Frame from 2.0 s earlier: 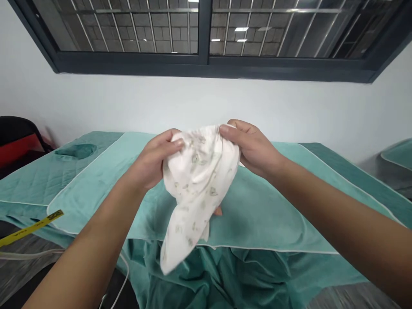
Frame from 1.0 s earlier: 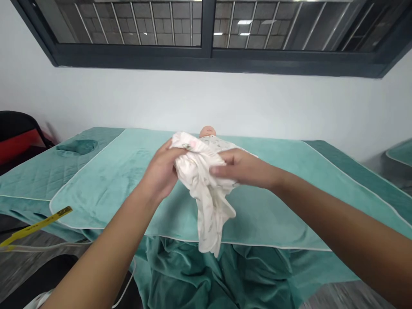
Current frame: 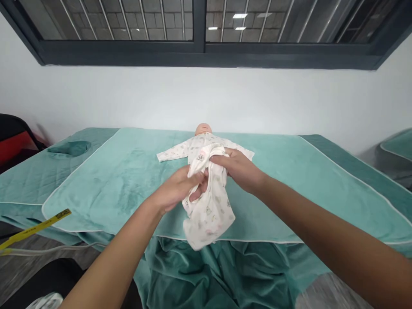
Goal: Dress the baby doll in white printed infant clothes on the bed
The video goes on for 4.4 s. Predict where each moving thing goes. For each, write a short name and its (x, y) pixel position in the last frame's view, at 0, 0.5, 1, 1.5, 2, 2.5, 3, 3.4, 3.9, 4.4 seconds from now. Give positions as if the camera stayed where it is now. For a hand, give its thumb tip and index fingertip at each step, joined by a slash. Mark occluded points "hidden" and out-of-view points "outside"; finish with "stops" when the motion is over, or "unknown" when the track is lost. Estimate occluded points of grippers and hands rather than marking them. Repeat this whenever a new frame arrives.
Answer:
white printed baby pants: (209, 199) (201, 198) (197, 195) (196, 195) (210, 213) (214, 212) (216, 187) (215, 182) (213, 183) (206, 184)
left hand: (211, 173)/(207, 185) (205, 173)/(209, 164) (198, 174)/(202, 167) (194, 169)/(197, 162) (209, 202)/(211, 193) (224, 195)/(223, 193) (215, 167)/(217, 164) (207, 161)/(210, 158) (207, 161)/(207, 158) (192, 167)/(191, 168)
right hand: (208, 162)/(206, 166) (206, 183)/(205, 187) (201, 187)/(202, 192) (198, 185)/(196, 190) (213, 199)/(210, 195) (224, 196)/(221, 192) (226, 172)/(223, 168) (223, 168)/(225, 169) (226, 176)/(228, 172) (226, 172)/(228, 168)

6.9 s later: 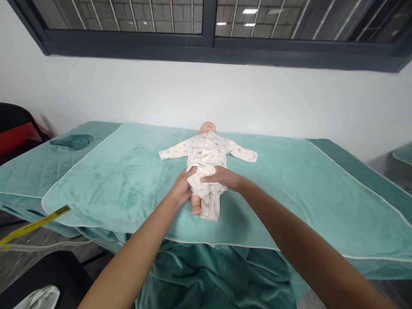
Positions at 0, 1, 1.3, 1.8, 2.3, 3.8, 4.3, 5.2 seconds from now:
white printed baby pants: (206, 188) (203, 212) (203, 210) (204, 197) (203, 193) (207, 194) (208, 190) (208, 176)
left hand: (200, 166)/(203, 166) (195, 214)/(197, 209) (192, 206)/(195, 203) (185, 181)/(186, 180) (185, 174)/(187, 172) (190, 179)/(191, 179) (195, 169)/(192, 171) (201, 151)/(196, 153)
right hand: (201, 179)/(197, 174) (200, 198)/(204, 196) (200, 196)/(203, 195) (201, 193)/(198, 185) (205, 174)/(206, 169) (218, 181)/(220, 181) (221, 171)/(223, 174) (216, 150)/(218, 151)

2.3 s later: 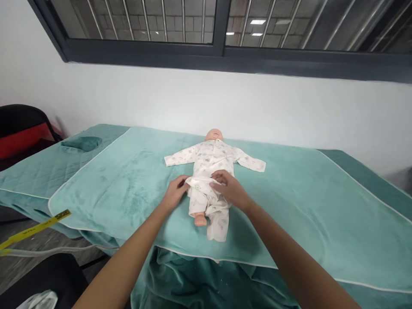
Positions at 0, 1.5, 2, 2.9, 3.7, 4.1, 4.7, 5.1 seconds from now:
white printed baby pants: (209, 203) (213, 204) (213, 200) (213, 185) stops
left hand: (190, 182)/(192, 180) (196, 187)/(196, 188) (200, 177)/(197, 179) (206, 158)/(202, 160) (201, 149)/(198, 151) (194, 163)/(193, 163) (208, 223)/(209, 214) (206, 210)/(206, 208)
right hand: (212, 183)/(212, 178) (224, 191)/(226, 191) (227, 180)/(229, 183) (222, 158)/(224, 159) (218, 146)/(221, 148) (228, 155)/(229, 157) (229, 171)/(228, 172) (230, 169)/(229, 171)

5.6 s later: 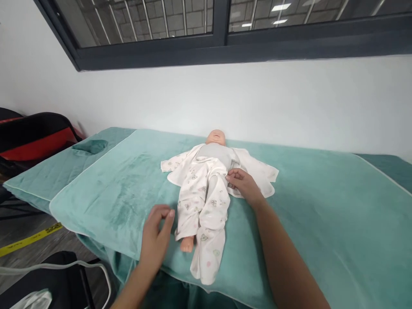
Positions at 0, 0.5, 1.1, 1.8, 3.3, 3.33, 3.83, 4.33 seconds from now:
white printed baby pants: (205, 206) (205, 201) (204, 201) (205, 193) (209, 188) (210, 188) (216, 183) (216, 186)
baby doll: (211, 167) (211, 167) (211, 167) (211, 167) (211, 167) (211, 167) (216, 155) (218, 158)
left hand: (174, 212)/(175, 219) (219, 160)/(214, 160) (222, 164)/(216, 164) (203, 153)/(202, 155) (192, 168)/(194, 166) (192, 166)/(194, 165) (192, 162)/(197, 156) (196, 167)/(202, 162)
right hand: (226, 178)/(228, 176) (225, 173)/(227, 173) (231, 172)/(233, 176) (213, 155)/(219, 159) (233, 173)/(230, 171) (233, 172)/(230, 170) (232, 157)/(232, 156) (233, 167)/(234, 162)

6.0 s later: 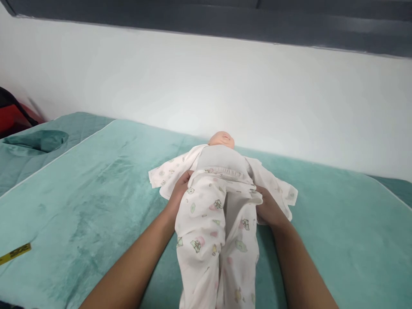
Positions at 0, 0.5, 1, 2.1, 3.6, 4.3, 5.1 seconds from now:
white printed baby pants: (218, 232) (224, 235) (225, 237) (220, 229) stops
left hand: (202, 182)/(197, 183) (205, 185)/(200, 182) (208, 181)/(206, 180) (197, 161)/(194, 164) (195, 161)/(195, 165) (199, 164)/(202, 164) (222, 162)/(231, 162)
right hand: (241, 194)/(243, 201) (264, 174)/(256, 188) (251, 178)/(251, 191) (234, 164)/(239, 171) (227, 166)/(231, 164) (241, 181)/(243, 178) (240, 193)/(240, 194)

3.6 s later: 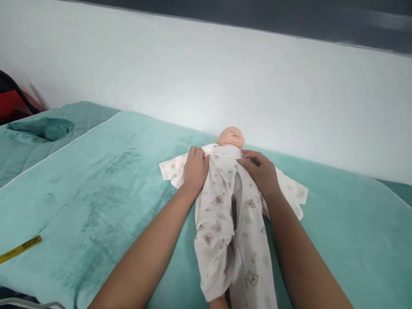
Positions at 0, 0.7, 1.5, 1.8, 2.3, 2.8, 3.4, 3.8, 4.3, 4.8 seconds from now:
left hand: (206, 156)/(206, 160) (210, 159)/(212, 159) (235, 158)/(243, 157) (233, 160)/(241, 159) (237, 156)/(238, 157) (230, 151)/(229, 154) (227, 151)/(227, 155) (224, 145)/(223, 151) (221, 151)/(224, 150) (206, 175)/(208, 177)
right hand: (240, 161)/(243, 160) (253, 178)/(255, 175) (253, 189)/(251, 190) (252, 195)/(247, 192) (254, 187)/(251, 190) (265, 166)/(261, 172) (254, 165)/(256, 169) (251, 155)/(255, 161) (253, 161)/(251, 157) (258, 176)/(253, 172)

